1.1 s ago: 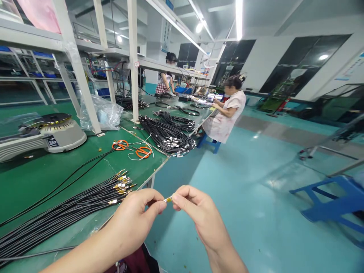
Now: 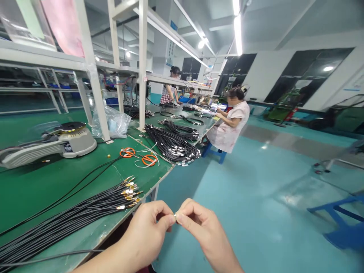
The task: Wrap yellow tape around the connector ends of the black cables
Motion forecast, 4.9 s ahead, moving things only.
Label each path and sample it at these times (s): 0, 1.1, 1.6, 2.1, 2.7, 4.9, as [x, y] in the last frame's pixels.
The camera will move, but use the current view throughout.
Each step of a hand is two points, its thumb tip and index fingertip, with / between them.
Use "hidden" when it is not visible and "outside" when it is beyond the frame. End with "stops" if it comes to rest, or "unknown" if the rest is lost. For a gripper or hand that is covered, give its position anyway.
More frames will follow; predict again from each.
black cable with connector ends: [51, 253] [64, 214] [35, 215] [35, 215] [35, 215] hidden
black cable with connector ends: hidden hidden hidden hidden outside [44, 202]
left hand: [174, 215]/[172, 227] [130, 149]/[129, 146] outside outside outside [25, 218]/[29, 222]
right hand: [176, 212]/[181, 224] [145, 128]/[147, 134] unknown

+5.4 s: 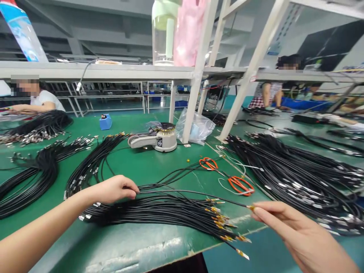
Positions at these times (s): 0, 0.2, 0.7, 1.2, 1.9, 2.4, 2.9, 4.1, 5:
black cable with connector ends: [151, 192] [176, 194] [151, 204] [161, 212] [157, 214] [137, 207] [144, 176] hidden hidden
black cable with connector ends: hidden hidden hidden hidden hidden hidden hidden [159, 192] [146, 179]
left hand: [138, 195]/[139, 198] [166, 200]/[168, 200] [268, 251]/[263, 235] [262, 248]/[252, 265] [268, 261]/outside [265, 262]/outside [151, 230]/[166, 219] unknown
right hand: [250, 207]/[249, 204] [255, 212]/[249, 206] [272, 243]/[268, 238] [283, 255]/[279, 252] [280, 267]/[279, 270] [278, 269]/[273, 271] [250, 161]/[245, 162] [221, 205]/[214, 202] [191, 189]/[189, 191]

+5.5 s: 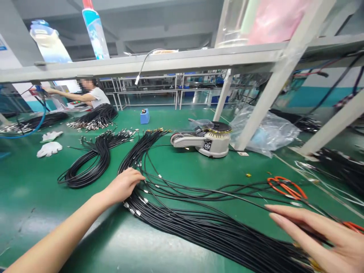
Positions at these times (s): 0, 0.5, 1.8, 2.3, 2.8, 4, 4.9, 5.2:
black cable with connector ends: [176, 184] [173, 194] [187, 211] [175, 229] outside outside [187, 201] [180, 193]
left hand: [139, 179]/[146, 180] [145, 180]/[148, 182] [171, 200]/[172, 204] outside unknown

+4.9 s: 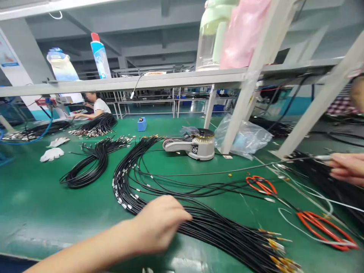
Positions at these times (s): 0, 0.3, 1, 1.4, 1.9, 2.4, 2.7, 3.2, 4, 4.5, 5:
black cable with connector ends: hidden hidden [155, 194] [157, 193] [173, 205] [189, 217] [195, 216] [204, 229] [203, 234] [201, 231] [194, 234]
left hand: [177, 219]/[191, 220] [128, 175]/[130, 178] [133, 173]/[132, 171] [131, 173]/[129, 176] [166, 203]/[165, 208] [192, 214]/[186, 220] [201, 216]/[191, 220] [204, 224]/[193, 227] outside outside outside

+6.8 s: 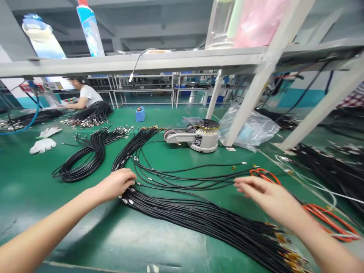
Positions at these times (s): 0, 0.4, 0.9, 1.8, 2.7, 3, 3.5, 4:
black cable with connector ends: [156, 190] [164, 194] [209, 211] [216, 235] [209, 234] [202, 232] [182, 204] [172, 181]
left hand: [133, 179]/[138, 183] [149, 188]/[147, 193] [206, 209]/[208, 215] outside outside outside outside [134, 188]/[138, 191]
right hand: [241, 182]/[237, 183] [222, 206]/[216, 200] [273, 252]/[253, 242] outside outside outside unknown

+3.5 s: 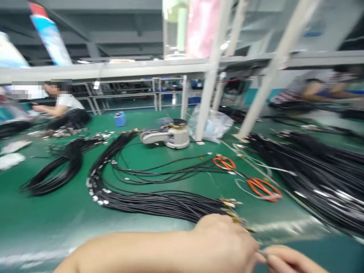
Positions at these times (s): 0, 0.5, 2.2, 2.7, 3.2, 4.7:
black cable with connector ends: [148, 193] [142, 175] hidden hidden hidden hidden
black cable with connector ends: hidden [123, 194] [119, 182] [166, 211] [185, 231] [164, 225]
left hand: [252, 261]/[243, 250] [104, 188]/[110, 191] unknown

